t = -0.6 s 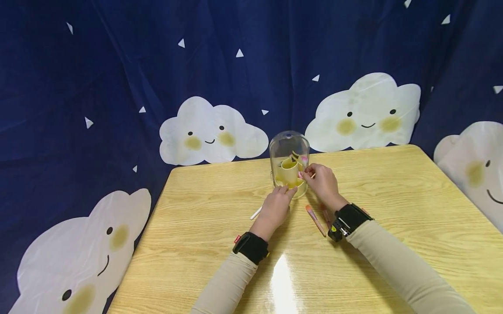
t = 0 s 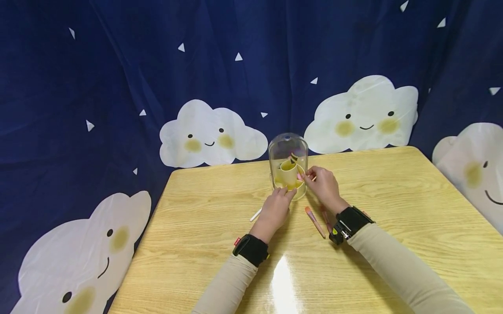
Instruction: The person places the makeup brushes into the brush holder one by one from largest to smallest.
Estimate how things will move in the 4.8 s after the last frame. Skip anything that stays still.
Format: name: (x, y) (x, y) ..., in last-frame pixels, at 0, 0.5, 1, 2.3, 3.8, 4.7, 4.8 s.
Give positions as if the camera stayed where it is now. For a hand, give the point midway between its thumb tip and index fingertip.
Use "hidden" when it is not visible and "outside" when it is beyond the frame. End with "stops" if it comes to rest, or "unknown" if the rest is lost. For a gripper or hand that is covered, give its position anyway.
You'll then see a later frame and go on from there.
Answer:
large makeup brush with pink-white bristles: (301, 172) (279, 168) stops
pink makeup brush with reddish-brown tip: (325, 221) hidden hidden hidden (325, 219) (321, 182) (319, 179)
right hand: (307, 176) (306, 187) (306, 193) (308, 192) (331, 224) (324, 184) (321, 180)

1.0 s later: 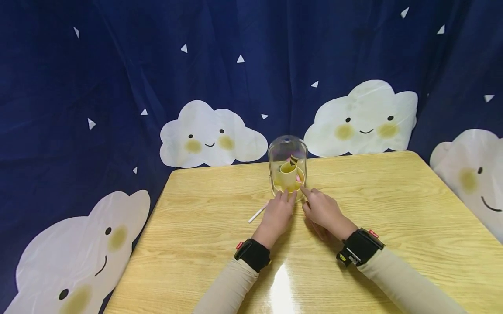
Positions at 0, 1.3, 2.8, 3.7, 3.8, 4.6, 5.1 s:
pink makeup brush with reddish-brown tip: hidden hidden (324, 221) (320, 184) (318, 181) (301, 170) (300, 174)
right hand: (305, 195) (307, 194) (329, 226) (323, 186) (320, 183) (304, 169) (303, 174)

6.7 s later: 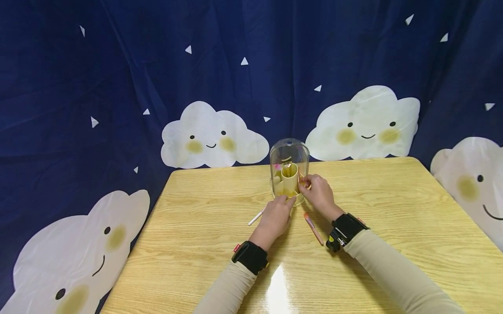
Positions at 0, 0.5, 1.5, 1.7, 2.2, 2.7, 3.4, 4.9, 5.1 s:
pink makeup brush with orange bristles: (314, 229) (314, 229) (314, 229) (314, 229) (314, 229) (314, 228) (314, 227) (309, 187) (309, 183)
right hand: (303, 185) (303, 186) (306, 196) (308, 195) (309, 198) (314, 225) (317, 230) (312, 187) (311, 183)

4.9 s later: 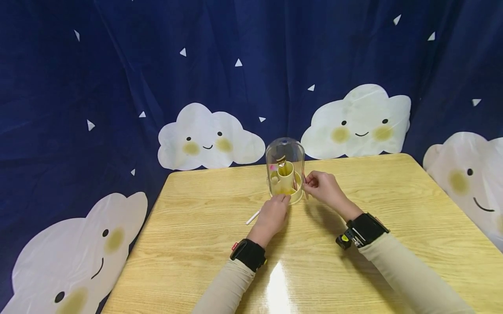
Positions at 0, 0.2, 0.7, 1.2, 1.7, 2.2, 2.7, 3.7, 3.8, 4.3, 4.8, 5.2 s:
pink makeup brush with orange bristles: (305, 185) (304, 181) (298, 173) (297, 176) (298, 179) (298, 180) (297, 178) (298, 176) (298, 176) (298, 176) hidden hidden
left hand: (290, 203) (289, 203) (289, 204) (290, 204) (289, 204) (290, 204) (290, 204) (291, 203) (292, 204) (280, 194) stops
right hand: (308, 185) (306, 181) (301, 174) (300, 176) (301, 182) (300, 183) (302, 183) (299, 197) (300, 197) (302, 196) stops

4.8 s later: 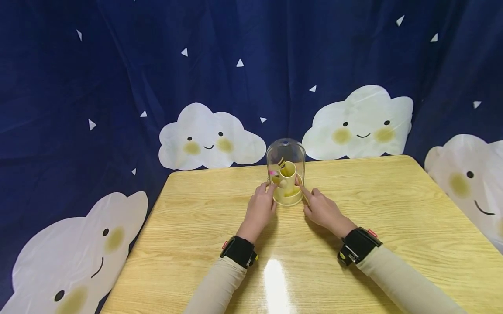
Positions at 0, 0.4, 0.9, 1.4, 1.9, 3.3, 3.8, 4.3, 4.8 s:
thin white makeup brush: (255, 216) (255, 216) (255, 216) (255, 216) (258, 212) (295, 205) (304, 209) (311, 193) (306, 180)
left hand: (278, 191) (279, 194) (282, 196) (285, 198) (259, 210) (293, 214) (295, 211) (286, 197) (287, 198)
right hand: (305, 195) (305, 195) (304, 200) (305, 199) (306, 201) (301, 203) (307, 202) (313, 189) (310, 175)

